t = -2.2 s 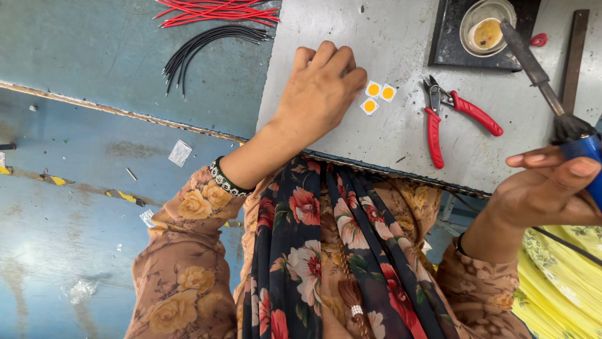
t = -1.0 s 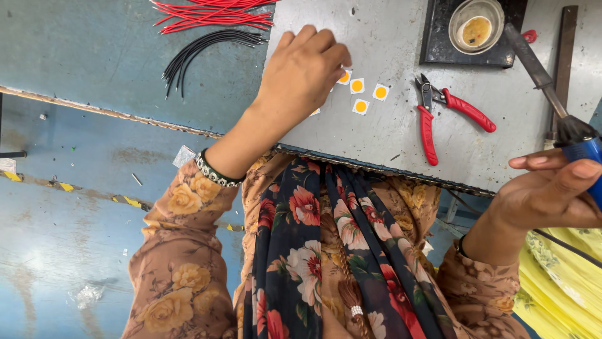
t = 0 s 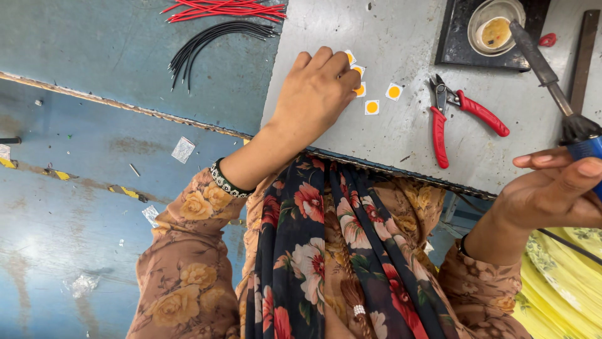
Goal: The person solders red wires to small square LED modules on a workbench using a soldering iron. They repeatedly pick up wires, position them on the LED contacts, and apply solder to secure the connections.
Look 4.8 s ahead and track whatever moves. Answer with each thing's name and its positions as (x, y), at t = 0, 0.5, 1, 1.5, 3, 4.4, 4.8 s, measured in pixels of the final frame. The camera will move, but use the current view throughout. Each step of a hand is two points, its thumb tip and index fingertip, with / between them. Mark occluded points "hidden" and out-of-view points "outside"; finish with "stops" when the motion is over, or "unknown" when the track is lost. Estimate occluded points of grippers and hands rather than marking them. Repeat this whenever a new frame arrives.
blue-handled soldering iron: (582, 135) (584, 134) (584, 134) (582, 134) (587, 133) (583, 133) (535, 158)
square white and yellow LED module: (372, 107) (371, 111) (368, 112) (356, 105) (362, 114) stops
square white and yellow LED module: (348, 58) (348, 58) (348, 58) (348, 58) (344, 52) (360, 57) (360, 57)
left hand: (352, 94)/(353, 83) (370, 124)/(362, 108) (365, 119)/(363, 102) (359, 113)/(348, 98) (323, 49)/(343, 51) unknown
right hand: (592, 164)/(567, 160) (592, 165)/(565, 160) (595, 164)/(571, 158) (594, 164)/(568, 159) (600, 159)/(570, 151) (600, 164)/outside (560, 168)/(575, 155)

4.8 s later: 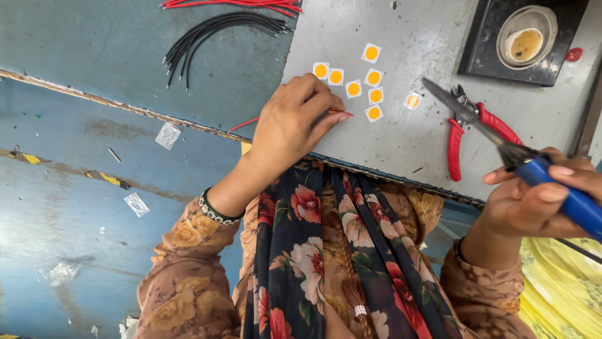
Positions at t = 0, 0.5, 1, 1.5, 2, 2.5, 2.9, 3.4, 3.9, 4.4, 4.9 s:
blue-handled soldering iron: (531, 169) (470, 188) (463, 183) (456, 181) (450, 180) (449, 180) (439, 178) (441, 179) (430, 179) (434, 179) (443, 179)
left hand: (346, 115)/(338, 105) (353, 112)/(354, 108) stops
right hand: (556, 181)/(568, 169) (457, 191)/(473, 177) (444, 181)/(460, 167) (438, 179)/(456, 165) (430, 179)/(450, 166) (431, 175)/(451, 164) (421, 174)/(439, 164) (424, 173)/(441, 164) (419, 177)/(434, 175) (420, 175)/(438, 169) (426, 171)/(444, 166)

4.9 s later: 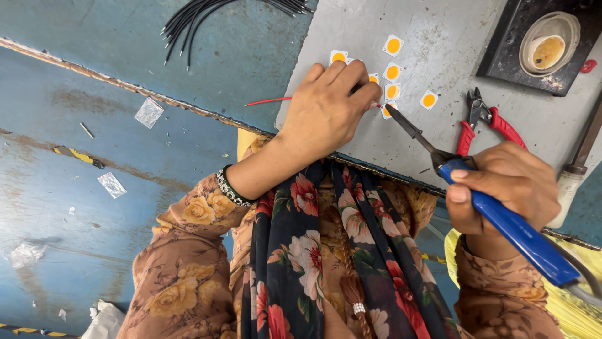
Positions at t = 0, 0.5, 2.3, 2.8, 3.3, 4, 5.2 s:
blue-handled soldering iron: (465, 181) (448, 178) (538, 183) (534, 178) (537, 184) (533, 181) (502, 172)
square white and yellow LED module: (388, 110) (388, 110) outside hidden hidden hidden hidden
short red wire: hidden hidden hidden hidden hidden (340, 81) (321, 78)
left hand: (369, 99)/(372, 97) (367, 99)/(370, 98) outside unknown
right hand: (448, 172)/(467, 168) (431, 175)/(449, 172) (563, 202)/(565, 184) (558, 191)/(554, 176) (556, 197)/(555, 180) (550, 193)/(551, 177) (510, 184)/(512, 172)

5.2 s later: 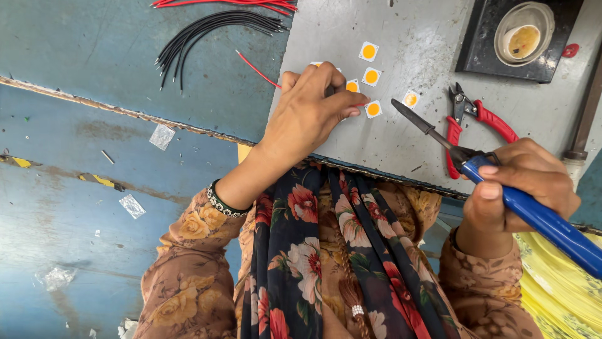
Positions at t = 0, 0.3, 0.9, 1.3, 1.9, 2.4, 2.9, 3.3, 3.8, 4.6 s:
blue-handled soldering iron: (483, 170) (481, 169) (486, 169) (478, 173) (466, 170) (461, 172) (450, 173) (447, 173) (438, 172) (435, 170)
short red wire: (295, 94) (294, 93) (294, 93) (296, 82) (292, 86) (295, 82) (295, 85) stops
left hand: (358, 114)/(363, 101) (357, 125)/(346, 106) (347, 114)/(344, 101) (342, 104)/(346, 99) (346, 106)/(343, 98) (346, 100)/(345, 95) (344, 99)/(344, 95) (344, 97)/(347, 91) (342, 99)/(346, 91) (347, 99)/(346, 92)
right hand: (489, 182)/(494, 169) (482, 174)/(491, 163) (488, 177)/(493, 163) (479, 175)/(487, 166) (463, 172)/(478, 161) (455, 171)/(472, 162) (438, 169)/(455, 162) (431, 172)/(449, 163) (420, 170)/(437, 163) (417, 164)/(435, 160)

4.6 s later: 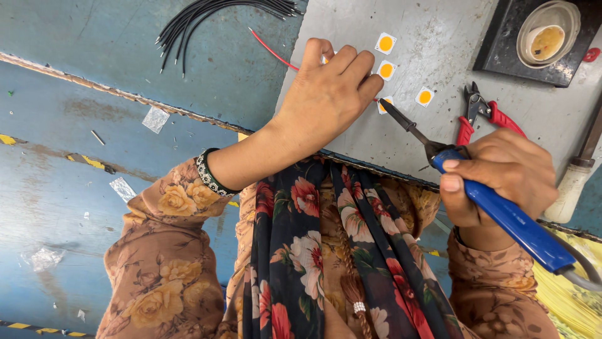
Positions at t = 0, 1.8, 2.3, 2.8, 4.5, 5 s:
blue-handled soldering iron: (459, 170) (538, 171) (537, 170) (546, 173) (563, 171) (566, 167)
square white and yellow LED module: (386, 105) (363, 88) hidden hidden hidden hidden
short red wire: (309, 75) (276, 70) hidden hidden hidden hidden
left hand: (365, 91)/(365, 83) (325, 78)/(333, 68) unknown
right hand: (441, 164)/(459, 160) (567, 180)/(571, 175) (570, 183)/(579, 177) (584, 184)/(583, 180) outside/(578, 172) outside/(579, 172)

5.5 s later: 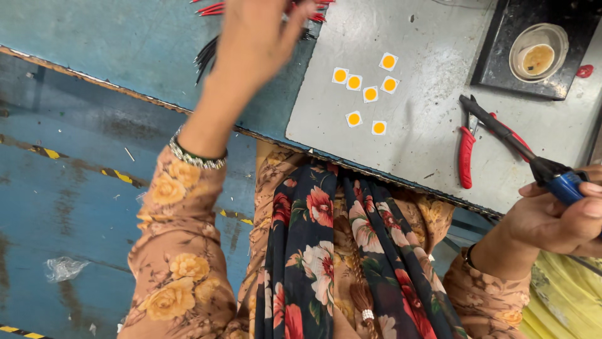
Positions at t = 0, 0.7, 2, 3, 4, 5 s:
blue-handled soldering iron: (562, 183) (523, 180) (460, 179) (438, 178) (453, 177) (438, 177)
short red wire: hidden (304, 110) (311, 112) (309, 114) (311, 124) (310, 120)
left hand: (315, 26)/(309, 16) (347, 124)/(345, 116) (352, 124)/(354, 118) (353, 124)/(351, 118) (355, 134)/(353, 129) (353, 129)/(351, 121)
right hand: (599, 202)/(581, 181) (552, 190)/(554, 184) (457, 178)/(470, 173) (427, 170)/(440, 172) (438, 173)/(456, 172) (426, 169)/(439, 171)

